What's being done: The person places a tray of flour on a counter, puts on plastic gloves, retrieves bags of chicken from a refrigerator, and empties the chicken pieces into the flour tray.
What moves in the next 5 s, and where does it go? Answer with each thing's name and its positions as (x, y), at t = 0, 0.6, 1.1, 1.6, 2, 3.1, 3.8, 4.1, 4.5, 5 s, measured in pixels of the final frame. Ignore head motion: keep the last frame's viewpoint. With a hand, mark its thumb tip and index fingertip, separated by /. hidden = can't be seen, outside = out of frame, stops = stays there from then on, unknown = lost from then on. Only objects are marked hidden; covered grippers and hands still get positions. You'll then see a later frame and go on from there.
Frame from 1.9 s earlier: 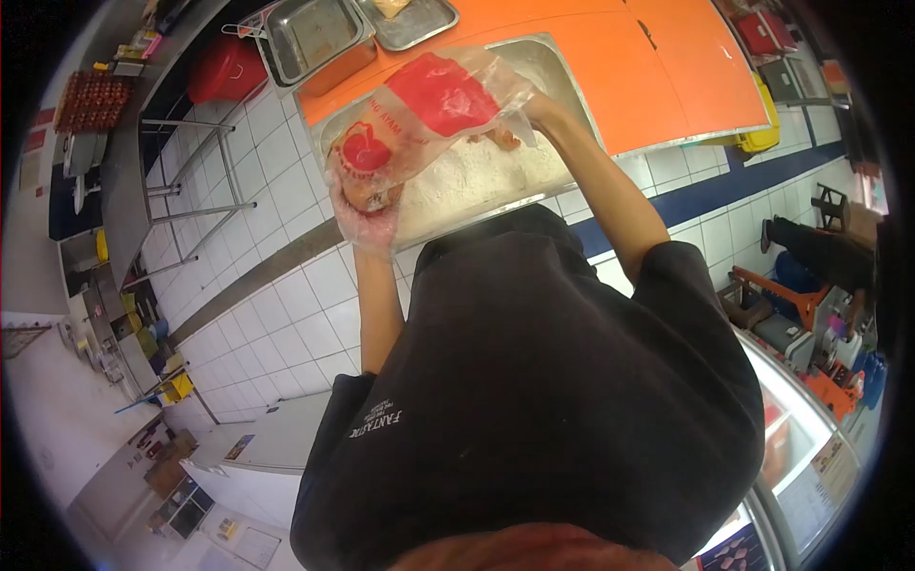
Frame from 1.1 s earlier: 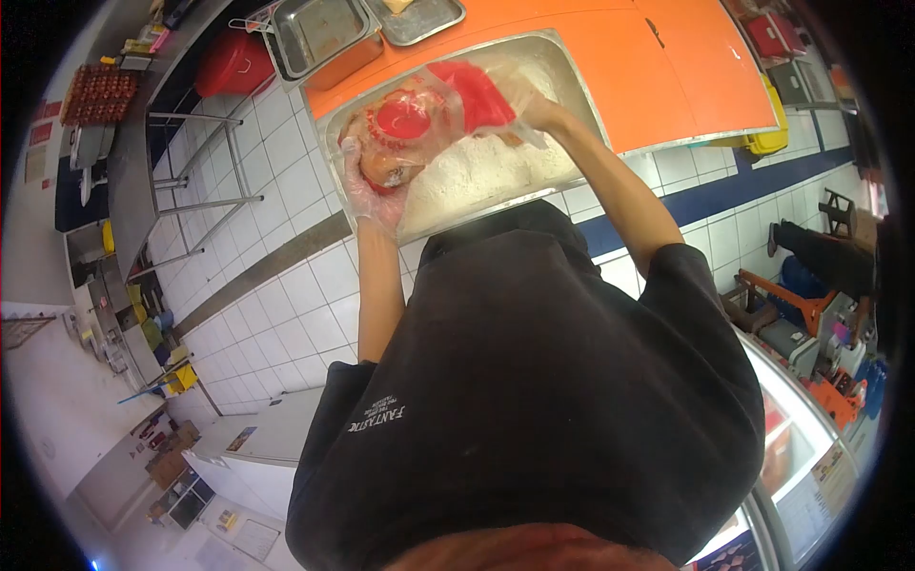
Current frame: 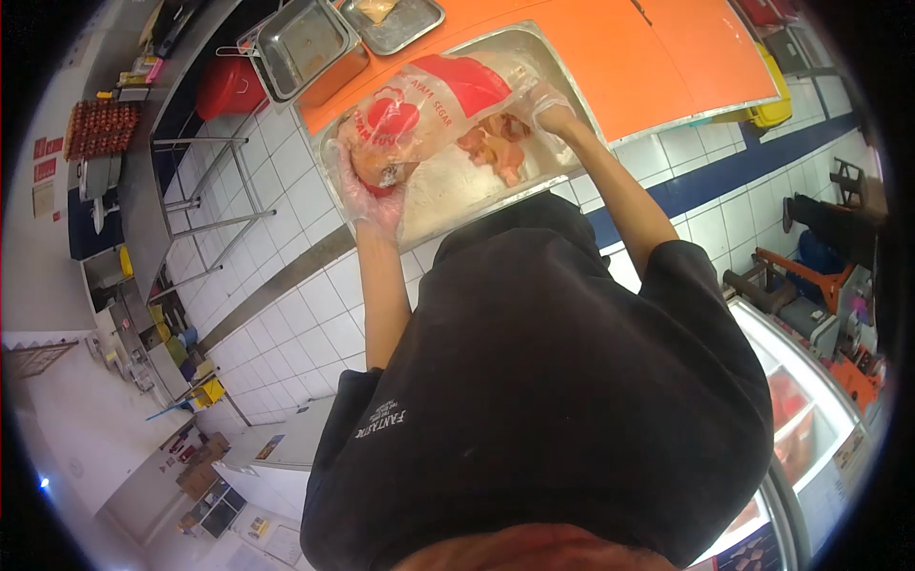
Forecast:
red-printed plastic chicken bag: (426, 111) (448, 121) (458, 125) (474, 130) (459, 113) (452, 100) (478, 103) (478, 96) (469, 98) (455, 85)
left hand: (331, 148)/(359, 122) (366, 120)/(380, 116) (357, 127)/(374, 123) (384, 121)/(395, 142) (345, 138)/(367, 117) (394, 108)/(395, 95) (409, 85)/(412, 87) (395, 61)/(412, 71) (405, 49)/(420, 56) (382, 72)/(393, 54)
right hand: (506, 108)/(506, 98) (486, 99)/(479, 89) (482, 123)/(474, 110) (455, 142)/(437, 124) (487, 103)/(475, 91) (509, 105)/(499, 98) (514, 103)/(502, 96) (516, 100)/(501, 97) (507, 91)/(488, 94) (489, 120)/(468, 139)

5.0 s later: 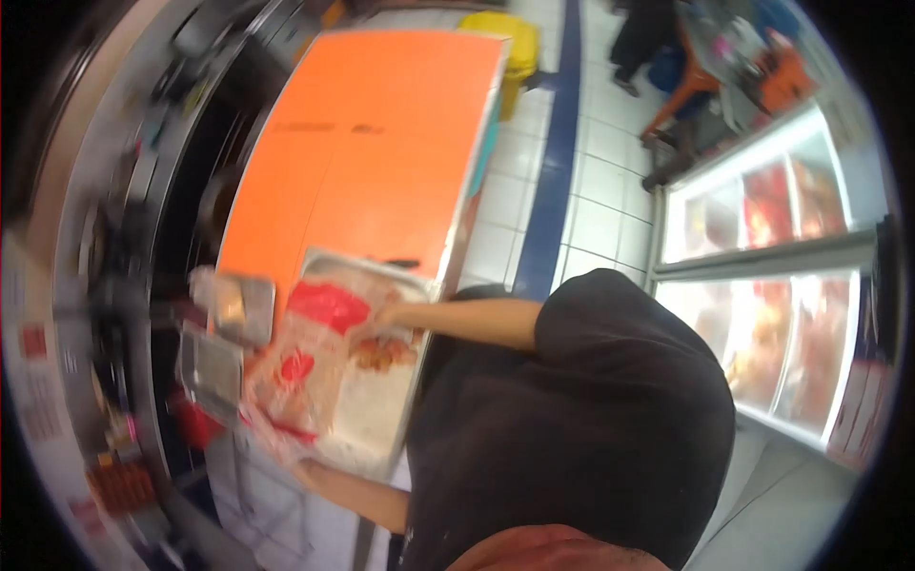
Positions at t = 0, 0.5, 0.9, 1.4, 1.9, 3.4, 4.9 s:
red-printed plastic chicken bag: (307, 354) (324, 368) (309, 366) (452, 215) (629, 64) outside hidden
left hand: (253, 412)/(251, 387) (309, 411)/(303, 394) (302, 419)/(303, 395) (315, 376)/(305, 354) (461, 125)/(432, 130) outside (777, 192)/(776, 197)
right hand: (356, 340)/(361, 359) (358, 399)/(351, 390) (308, 388)/(312, 368) (503, 195)/(471, 183) (665, 72)/(649, 65) outside (681, 279)/(675, 279)

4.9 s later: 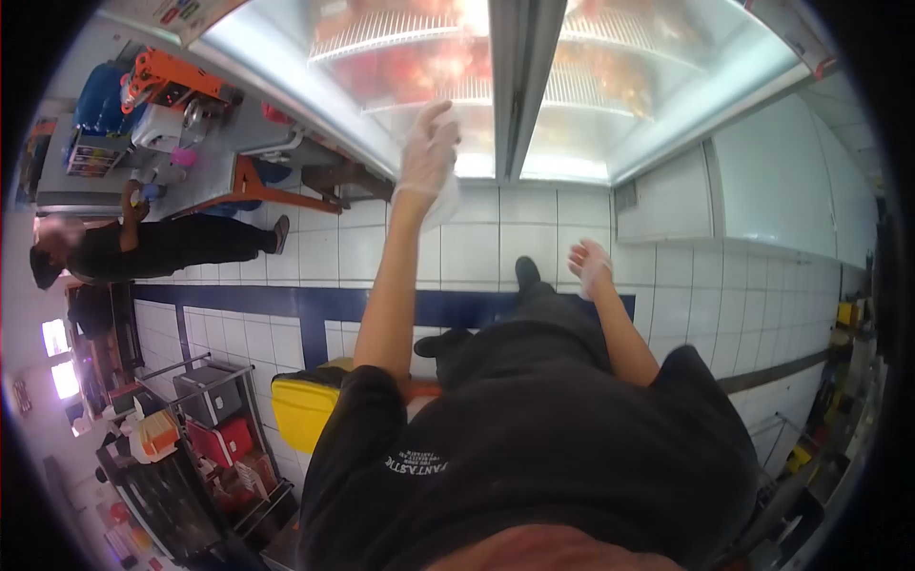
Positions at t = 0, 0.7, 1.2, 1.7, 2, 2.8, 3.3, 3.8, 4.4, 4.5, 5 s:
clear chicken bag with white label: hidden hidden outside outside outside outside (671, 51) (615, 523) (717, 534) (722, 530) (718, 537)
glass refrigerator door: (393, 79) (372, 53) (197, 199) (204, 215) (206, 219) (171, 187) (348, 70) (578, 237) stops
left hand: (455, 124)/(451, 111) (520, 79)/(496, 57) (316, 310)/(321, 304) (246, 346)/(244, 332) (261, 340)/(258, 326) (332, 325)/(328, 305) (492, 260)/(471, 249) (630, 514)/(584, 515) (721, 509)/(708, 515) (730, 507)/(717, 516) (722, 515)/(709, 514)
right hand: (586, 240)/(582, 242) (641, 229)/(635, 231) (443, 68)/(451, 62) (456, 10)/(462, 6) (453, 6)/(463, 1) outside (633, 90)/(604, 79) (622, 457)/(608, 468) (705, 540)/(690, 546) (710, 535)/(700, 535) (695, 555)/(688, 558)

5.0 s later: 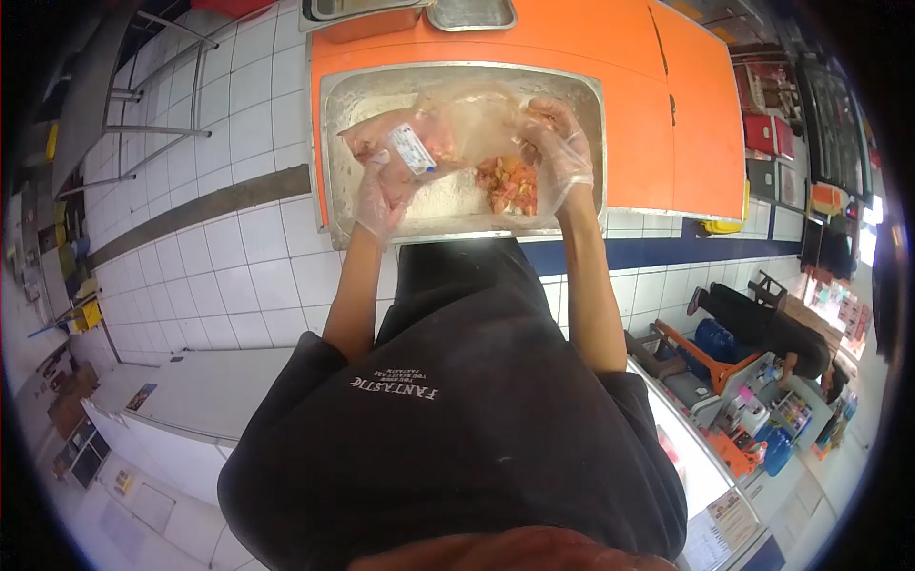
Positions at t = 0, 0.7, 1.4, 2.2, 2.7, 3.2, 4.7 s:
clear chicken bag with white label: (436, 140) (430, 161) (448, 163) (436, 187) (447, 179) (445, 173) (431, 158)
left hand: (385, 152)/(402, 137) (375, 166)/(382, 155) (376, 161)/(383, 143) (370, 186)/(386, 158) (367, 184)/(385, 150) (357, 183)/(374, 152) (366, 140)/(359, 117)
right hand: (526, 123)/(531, 107) (499, 148)/(489, 154) (514, 171)/(508, 170) (466, 188)/(452, 178) (486, 175)/(470, 154) (497, 180)/(491, 185) (515, 150)/(504, 164)

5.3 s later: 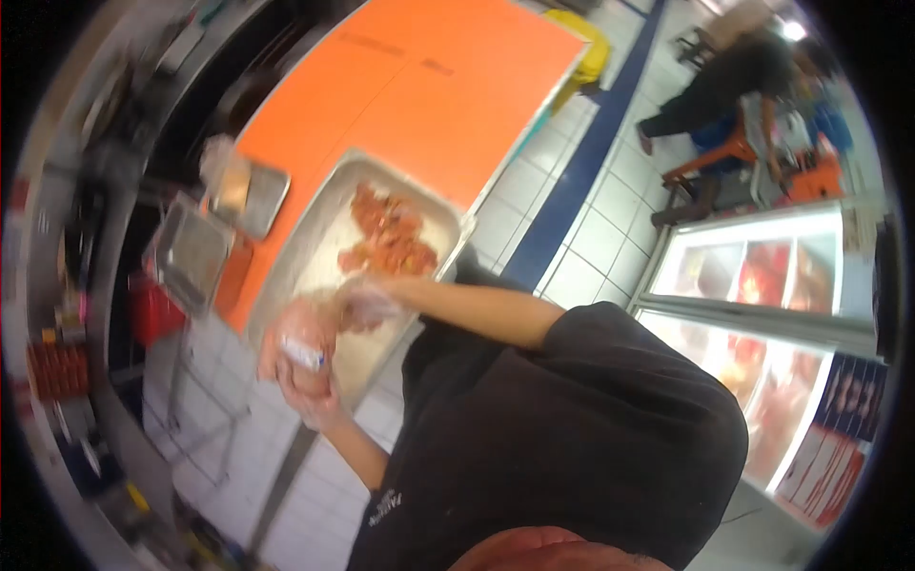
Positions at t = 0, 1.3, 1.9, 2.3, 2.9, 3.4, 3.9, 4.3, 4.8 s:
clear chicken bag with white label: (312, 335) (285, 315) (294, 324) (288, 336) (283, 361) (266, 344) (255, 288) (299, 290) (326, 292)
left hand: (300, 365)/(286, 350) (288, 317)/(245, 273) (320, 314)/(304, 307) (271, 319)/(275, 324) (282, 342)/(281, 332) (262, 342)/(264, 325) (280, 291)/(295, 277) (295, 305)/(308, 284) (282, 307)/(294, 285)
right hand: (334, 311)/(330, 329) (291, 304)/(288, 291) (307, 308)/(306, 294) (309, 337)/(306, 319) (351, 382)/(350, 349) (334, 329)/(341, 305) (275, 328)/(279, 308) (314, 285)/(321, 267) (381, 266)/(379, 266)

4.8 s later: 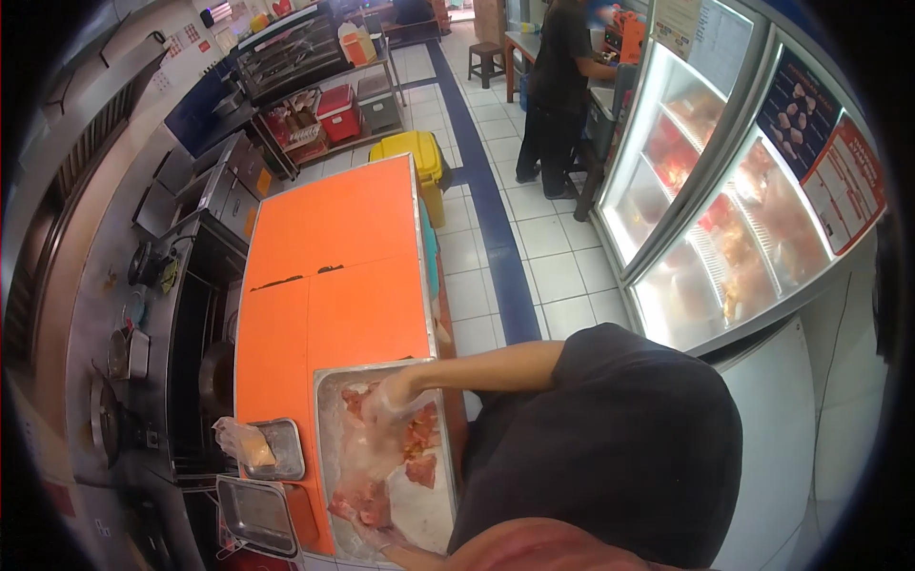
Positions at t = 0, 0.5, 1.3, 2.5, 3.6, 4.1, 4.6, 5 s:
clear chicken bag with white label: (366, 478) (365, 489) (386, 486) (537, 251) (569, 251) (530, 308) (426, 505) (410, 533)
left hand: (344, 508)/(344, 490) (338, 518)/(339, 499) (366, 504)/(367, 487) (506, 266)/(500, 265) (543, 246)/(538, 249) (502, 324)/(484, 329) (406, 521)/(398, 516) outside/(390, 566)
right hand: (385, 435)/(386, 437) (378, 459)/(372, 457) (399, 481)/(387, 475) (571, 239)/(553, 239) (574, 237)/(564, 241) (548, 294)/(524, 297) (435, 492)/(402, 497) (402, 497)/(390, 496)

